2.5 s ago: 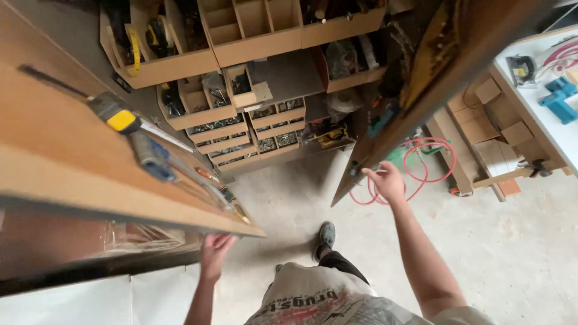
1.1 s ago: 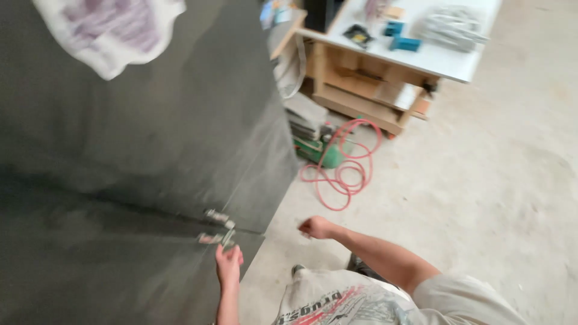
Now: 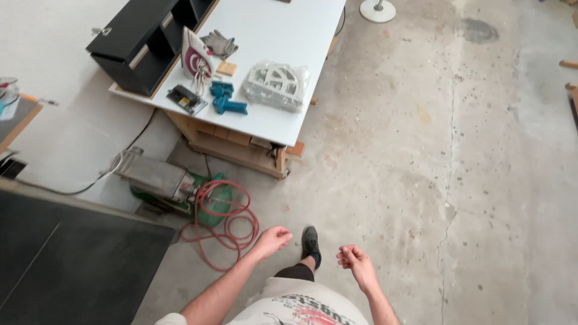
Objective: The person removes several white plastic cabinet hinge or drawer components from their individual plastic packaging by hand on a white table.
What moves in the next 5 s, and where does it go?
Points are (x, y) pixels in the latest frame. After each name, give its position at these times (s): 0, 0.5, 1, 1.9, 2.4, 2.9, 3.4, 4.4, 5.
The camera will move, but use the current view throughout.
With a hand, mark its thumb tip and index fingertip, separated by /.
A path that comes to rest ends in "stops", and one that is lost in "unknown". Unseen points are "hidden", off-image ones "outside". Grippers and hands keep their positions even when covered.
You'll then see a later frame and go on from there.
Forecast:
white plastic fan-shaped hinge: (275, 84) (275, 84) (269, 65) outside outside outside outside outside outside
clear plastic bag: (275, 86) (275, 86) (267, 63) outside outside outside outside outside outside
left hand: (291, 235)/(291, 235) (272, 103)/(268, 112) (266, 74)/(268, 78) outside/(290, 3) outside outside outside outside outside
right hand: (345, 248)/(340, 251) (397, 159)/(392, 163) (407, 77)/(404, 82) outside outside outside outside outside outside

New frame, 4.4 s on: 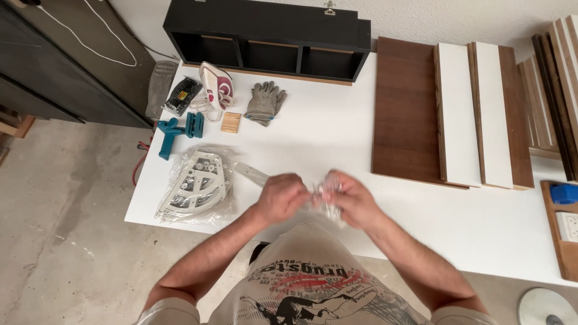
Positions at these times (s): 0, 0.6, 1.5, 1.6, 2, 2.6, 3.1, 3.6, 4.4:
white plastic fan-shaped hinge: (275, 183) (264, 196) (305, 215) (300, 206) (289, 178) (285, 173) (297, 169) (302, 164) (325, 171)
clear plastic bag: (303, 194) (300, 213) (313, 214) (308, 206) (293, 174) (281, 171) (284, 164) (297, 146) (284, 160)
left hand: (310, 192)/(302, 198) (319, 228)/(300, 225) (267, 194)/(256, 212) (265, 176)/(255, 195) (258, 150)/(253, 169) (289, 142)/(273, 153) (307, 148)/(291, 154) (254, 150)/(260, 149) (231, 138)/(235, 143)
right hand: (316, 194)/(320, 193) (328, 226)/(326, 229) (393, 248)/(421, 247) (395, 235)/(417, 241) (375, 163)/(389, 137) (313, 181)/(305, 169) (308, 177)/(308, 169) (336, 162)/(334, 157) (367, 154)/(359, 161)

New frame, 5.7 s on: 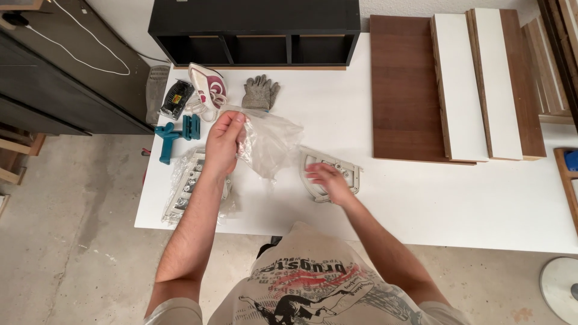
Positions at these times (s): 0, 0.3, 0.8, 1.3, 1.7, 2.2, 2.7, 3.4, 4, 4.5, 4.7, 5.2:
white plastic fan-shaped hinge: (188, 188) (188, 188) (188, 188) (188, 188) (188, 188) (188, 188) (188, 188) (192, 183) (199, 166) (282, 171) (298, 162) (303, 167)
clear plastic bag: (268, 143) (252, 146) (233, 154) (245, 119) (262, 156) (254, 138) stops
clear plastic bag: (188, 188) (188, 188) (188, 188) (188, 188) (188, 188) (188, 188) (188, 188) (193, 183) (201, 166) (284, 162) (301, 155) (304, 160)
torn strip of clear plastic: hidden hidden (288, 203) (338, 213) (333, 216) (321, 216) (298, 204) (361, 116) stops
left hand: (239, 114)/(242, 119) (209, 116)/(214, 120) (193, 115)/(194, 121) (258, 121)/(257, 123) (242, 137)/(242, 137) (292, 172)/(296, 175) (309, 208)/(309, 206) (225, 206)/(213, 194) (212, 177)/(203, 179) (249, 150)/(265, 149) (268, 172)/(265, 157) (266, 162)/(256, 139)
right hand: (316, 167)/(310, 165) (261, 194)/(263, 179) (285, 185)/(284, 191) (351, 191)/(342, 193) (362, 206)/(355, 208) (365, 202)/(363, 197) (307, 210)/(304, 198) (345, 150)/(353, 139) (307, 197)/(307, 190) (311, 173)/(312, 168) (322, 171)/(326, 167) (347, 154)/(349, 157)

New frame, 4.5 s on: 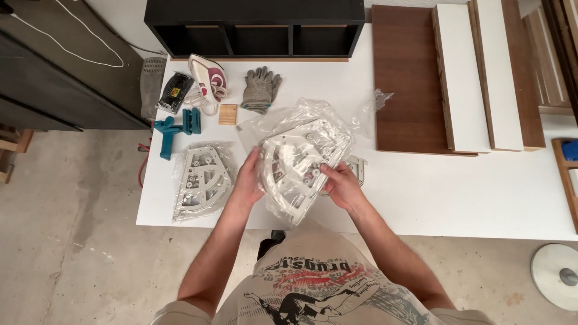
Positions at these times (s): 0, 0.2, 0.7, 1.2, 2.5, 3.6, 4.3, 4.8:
white plastic fan-shaped hinge: (303, 167) (320, 157) (330, 162) (326, 164) (332, 173) (274, 144) (319, 170) (322, 163)
clear plastic bag: (304, 158) (323, 150) (330, 154) (326, 161) (335, 171) (272, 143) (307, 159) (300, 160)
left hand: (260, 146)/(276, 144) (280, 168)/(276, 152) (278, 157)/(267, 135) (293, 146)/(296, 147) (317, 179)/(309, 185) (238, 159)/(236, 145) (272, 126)/(261, 106) (247, 141)/(254, 145)
right hand: (322, 168)/(322, 163) (333, 165)/(337, 162) (360, 148)/(362, 151) (334, 176)/(339, 160) (328, 197)/(342, 201) (420, 182)/(420, 178) (328, 173)/(339, 177) (354, 161)/(348, 171)

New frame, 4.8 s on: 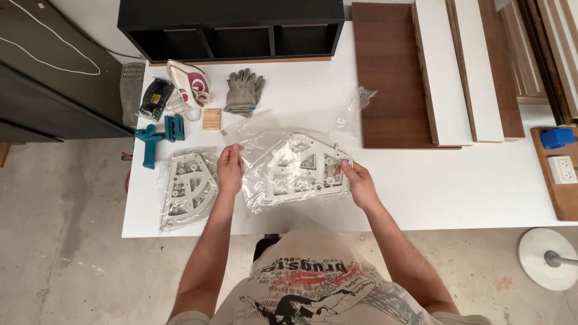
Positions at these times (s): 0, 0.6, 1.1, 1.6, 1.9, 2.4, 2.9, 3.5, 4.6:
white plastic fan-shaped hinge: (307, 169) (316, 159) (318, 157) (344, 151) (339, 157) (318, 164) (320, 149) (332, 163) (335, 164)
clear plastic bag: (284, 167) (296, 152) (299, 152) (304, 146) (298, 148) (298, 158) (281, 155) (264, 161) (264, 151)
left hand: (234, 145)/(241, 148) (276, 173)/(279, 169) (269, 169)/(274, 166) (272, 160)/(276, 162) (267, 161)/(272, 164) (262, 132)/(252, 121) (262, 130)/(263, 134) (235, 141)/(225, 137) (250, 170)/(245, 175)
right hand: (342, 161)/(336, 172) (349, 165)/(347, 171) (352, 160)/(351, 170) (380, 147)/(371, 159) (375, 151)/(367, 163) (351, 152)/(346, 164) (354, 143)/(346, 156) (360, 172)/(349, 180) (322, 191)/(329, 195)

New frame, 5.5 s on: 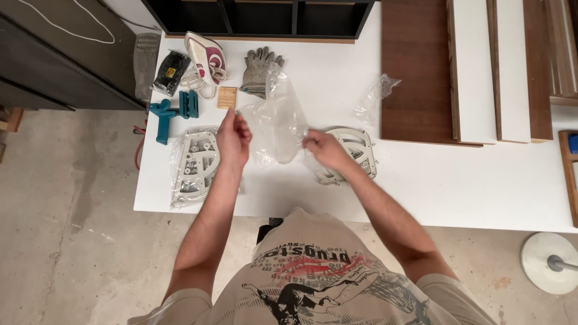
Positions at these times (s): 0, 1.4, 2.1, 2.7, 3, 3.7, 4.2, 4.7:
clear plastic bag: (278, 117) (311, 128) (312, 132) (316, 129) (321, 129) (383, 95) (382, 100) (382, 100)
left hand: (232, 108)/(241, 118) (298, 151)/(295, 149) (294, 134)/(306, 133) (294, 135)/(300, 135) (309, 143)/(311, 146) (282, 173)/(287, 166) (299, 162)/(302, 160) (270, 165)/(269, 159)
right hand: (308, 142)/(303, 144) (343, 107)/(344, 110) (306, 148)/(308, 150) (325, 142)/(320, 144) (327, 142)/(327, 146) (430, 110)/(438, 111) (338, 151)/(336, 141) (301, 188)/(301, 189)

